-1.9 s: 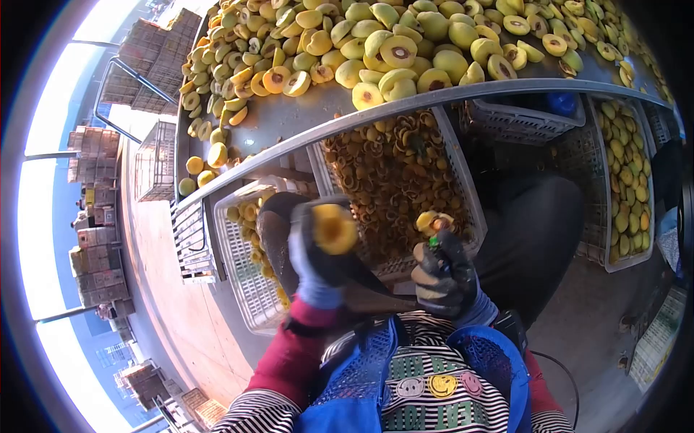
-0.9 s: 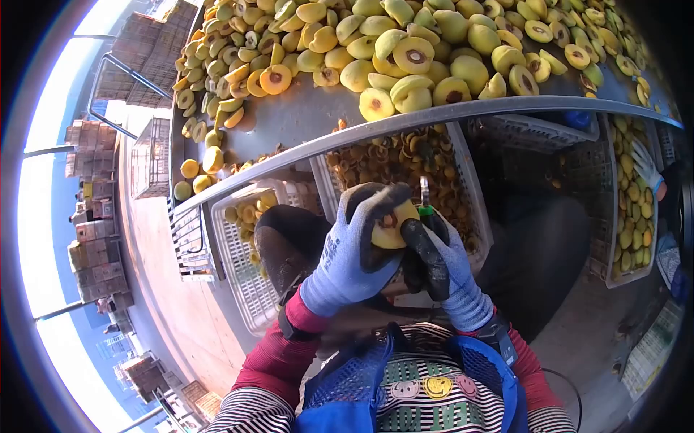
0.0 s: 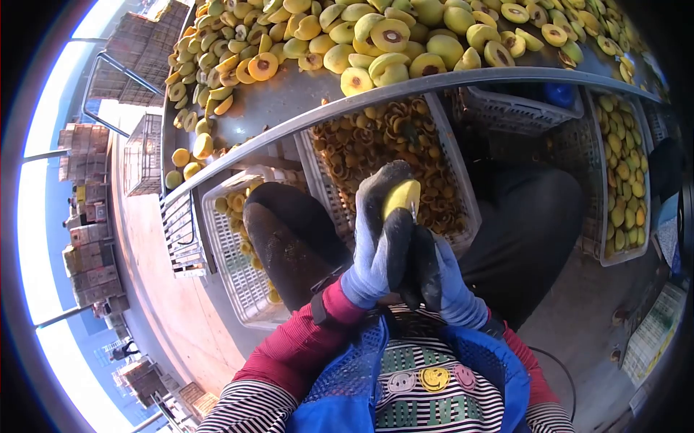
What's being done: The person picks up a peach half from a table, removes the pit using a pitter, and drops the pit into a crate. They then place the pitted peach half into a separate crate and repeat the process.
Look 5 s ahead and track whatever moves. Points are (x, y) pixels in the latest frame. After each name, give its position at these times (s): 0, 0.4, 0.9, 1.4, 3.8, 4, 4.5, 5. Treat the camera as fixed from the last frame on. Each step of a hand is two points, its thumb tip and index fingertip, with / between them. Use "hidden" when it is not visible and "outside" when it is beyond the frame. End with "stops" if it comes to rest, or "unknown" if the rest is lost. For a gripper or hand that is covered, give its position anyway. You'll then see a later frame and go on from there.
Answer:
green-handled metal loop pitter: (416, 219) (421, 227) (418, 234) (421, 224) (438, 234) (424, 231) (439, 217) (457, 196)
yellow peach half: (401, 201) (411, 206) (403, 220) (415, 210) (252, 219) hidden hidden hidden
yellow peach half: (357, 82) (357, 82) (357, 82) (357, 82) (357, 82) (357, 82) (370, 102) (391, 136)
yellow peach half: hidden hidden hidden hidden hidden hidden (353, 46) (347, 66)
yellow peach half: hidden hidden hidden hidden hidden hidden (314, 54) (298, 65)
left hand: (392, 208)/(392, 173) (414, 200)/(415, 190) (385, 231)/(404, 190) (408, 222)/(405, 185) (255, 211)/(240, 192) (259, 165)/(240, 150) (368, 79)/(348, 66) (382, 128)/(379, 123)
right hand: (401, 262)/(401, 230) (410, 258)/(415, 230) (413, 249)/(415, 226) (415, 258)/(417, 234) (452, 226)/(439, 258) (435, 222)/(421, 252) (446, 211)/(429, 237) (454, 203)/(438, 215)

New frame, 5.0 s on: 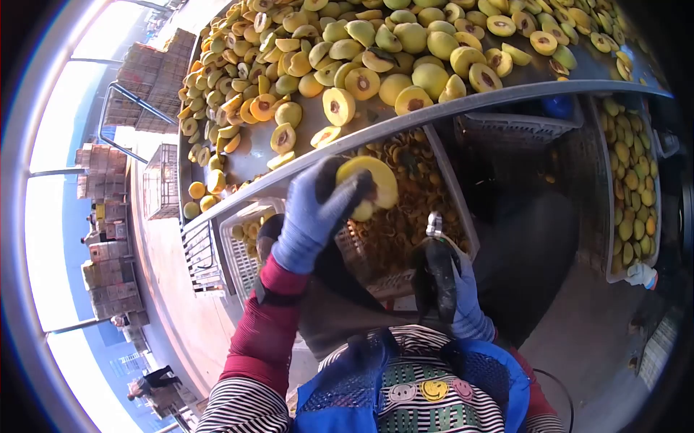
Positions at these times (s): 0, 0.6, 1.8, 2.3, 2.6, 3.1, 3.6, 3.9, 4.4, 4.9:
green-handled metal loop pitter: (435, 235) (424, 245) (403, 290) (390, 254) (400, 234) (397, 223) (391, 268) (393, 271) (396, 277) (392, 250)
yellow peach half: (368, 185) (384, 248) (407, 257) hidden hidden hidden hidden hidden hidden hidden
yellow peach half: (283, 137) (283, 137) (283, 137) (283, 137) (290, 124) (363, 230) (381, 250) (395, 256) (321, 260) hidden
yellow peach half: (281, 160) (281, 160) (281, 160) (281, 160) (281, 160) (281, 160) (281, 160) (281, 160) (281, 160) (297, 142)
left hand: (359, 178)/(359, 171) (377, 229)/(393, 229) (405, 260)/(409, 250) (249, 183)/(235, 176) (308, 137)/(292, 119) (352, 224)/(364, 211) (353, 237)/(373, 229) (377, 241)/(387, 234) (281, 252)/(301, 239) (306, 148)/(293, 137)
right hand: (430, 244)/(418, 253) (402, 264)/(416, 252) (418, 275)/(411, 316) (403, 255)/(382, 274) (401, 241)/(388, 253) (385, 239)/(382, 234) (383, 287)/(390, 263) (391, 297)/(386, 283) (413, 269)/(401, 305) (405, 243)/(388, 270)

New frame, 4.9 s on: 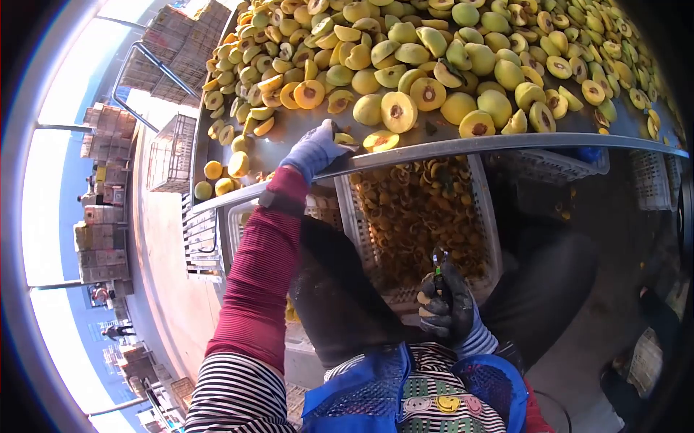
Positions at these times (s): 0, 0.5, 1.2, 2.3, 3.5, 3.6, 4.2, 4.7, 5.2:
green-handled metal loop pitter: (438, 272) (433, 266) (436, 301) (472, 247) (462, 301) (448, 297) (462, 244) (460, 262) (457, 271)
yellow peach half: (344, 140) (421, 248) (438, 277) hidden hidden hidden hidden hidden hidden
yellow peach half: (381, 141) (381, 141) (381, 141) (412, 135) (361, 244) (275, 225) hidden hidden hidden
yellow peach half: (398, 111) (398, 111) (398, 111) (398, 111) (398, 111) (398, 111) (417, 123) (451, 240) (465, 258)
left hand: (352, 148)/(337, 132) (407, 222)/(421, 217) (442, 278)/(447, 250) (432, 144)/(420, 133) (330, 241)/(338, 230) (270, 226)/(268, 217) (422, 127)/(402, 110) (443, 225)/(448, 217) (466, 255)/(462, 235)
right hand: (451, 266)/(434, 291) (422, 284)/(429, 263) (442, 299)/(428, 318) (471, 251)/(449, 269) (475, 292)/(465, 332) (461, 289)/(449, 323) (466, 253)/(445, 271) (450, 279)/(459, 267) (444, 301)/(452, 273)

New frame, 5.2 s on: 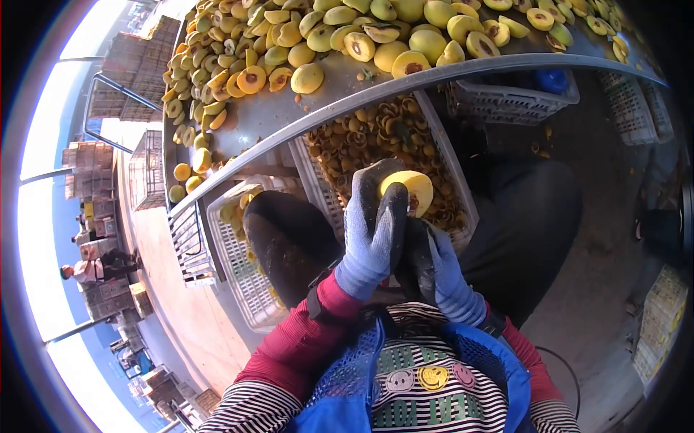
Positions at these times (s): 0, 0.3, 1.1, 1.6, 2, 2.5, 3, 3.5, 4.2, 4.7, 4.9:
green-handled metal loop pitter: (413, 214) (410, 224) (399, 258) (412, 231) (387, 210) (394, 189) (401, 215) (425, 209) (422, 211) (422, 221) (426, 236)
yellow peach half: (407, 193) (410, 193) (396, 218) (222, 223) hidden hidden hidden hidden hidden hidden hidden
yellow peach half: (307, 78) (307, 78) (307, 78) (307, 78) (309, 77) (378, 168) (388, 193) (402, 190) (387, 205) (388, 212) (387, 224)
left hand: (398, 185)/(394, 166) (417, 195)/(415, 176) (404, 222)/(406, 194) (226, 218)/(222, 208) (312, 85)/(304, 60) (353, 140)/(381, 141) (375, 177)/(387, 168) (397, 193)/(397, 168) (393, 202)/(390, 183) (394, 204)/(391, 185) (396, 216)/(390, 197)
right hand: (404, 249)/(409, 218) (421, 231)/(404, 246) (414, 240)/(415, 286) (428, 223)/(417, 257) (395, 213)/(375, 229) (393, 205)/(391, 190) (394, 242)/(399, 218) (409, 237)/(417, 208) (398, 226)/(416, 208) (406, 234)/(422, 205) (399, 247)/(418, 218)

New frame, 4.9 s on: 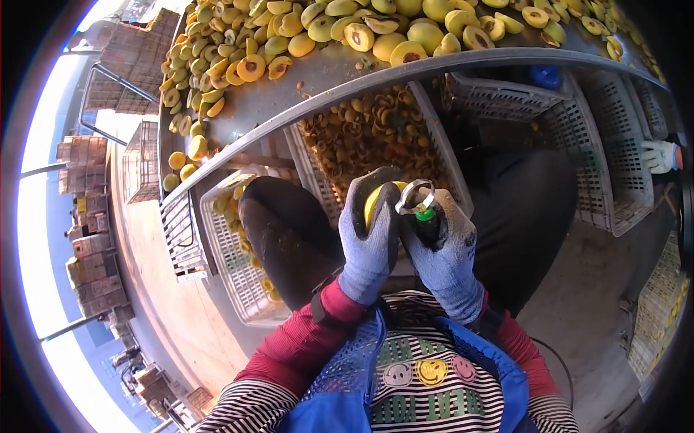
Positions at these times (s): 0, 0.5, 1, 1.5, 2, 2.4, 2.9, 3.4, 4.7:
green-handled metal loop pitter: (424, 213) (419, 229) (406, 235) (405, 227) (405, 229) (389, 209) (408, 182) (439, 175) (404, 236)
yellow peach half: (385, 204) (381, 206) (387, 213) (395, 205) (344, 215) hidden hidden hidden hidden
yellow peach half: hidden hidden hidden hidden hidden hidden hidden (365, 69) (407, 210)
left hand: (395, 192)/(388, 174) (380, 192)/(382, 176) (378, 193)/(389, 185) (400, 205)/(399, 177) (301, 201)/(325, 191) (284, 97)/(262, 73) (445, 32)/(443, 10) (387, 71)/(363, 58) (410, 208)/(410, 184)
right hand: (397, 225)/(417, 195) (389, 249)/(404, 233) (399, 252)/(404, 228) (405, 234)/(397, 267) (420, 221)/(411, 253) (398, 211)/(383, 242) (408, 187)/(397, 208) (431, 186)/(415, 202) (418, 221)/(412, 259)

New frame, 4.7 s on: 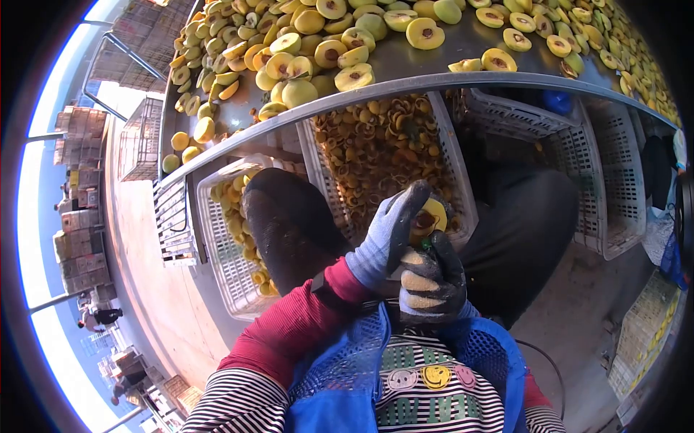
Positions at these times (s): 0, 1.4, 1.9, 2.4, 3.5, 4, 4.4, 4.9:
green-handled metal loop pitter: (425, 245) (397, 171) (397, 197) (401, 211) (424, 231) (410, 216) (417, 186) (393, 207)
yellow peach half: (300, 93) (361, 121) (380, 173) (401, 190) (374, 220) hidden hidden hidden
yellow peach half: (272, 111) (272, 111) (272, 111) (272, 111) (272, 111) (272, 111) (295, 107) (379, 184)
left hand: (431, 217)/(431, 194) (357, 124)/(350, 96) (369, 164)/(364, 152) (391, 176)/(397, 157) (349, 191)/(385, 190) (269, 113)/(247, 108) (300, 104)/(292, 94) (365, 174)/(371, 167)
right hand: (438, 231)/(433, 268) (419, 160)/(392, 198) (388, 228)/(385, 196) (400, 233)/(394, 229) (444, 221)/(435, 263) (423, 208)/(409, 236) (415, 195)/(399, 212) (384, 237)/(388, 209)

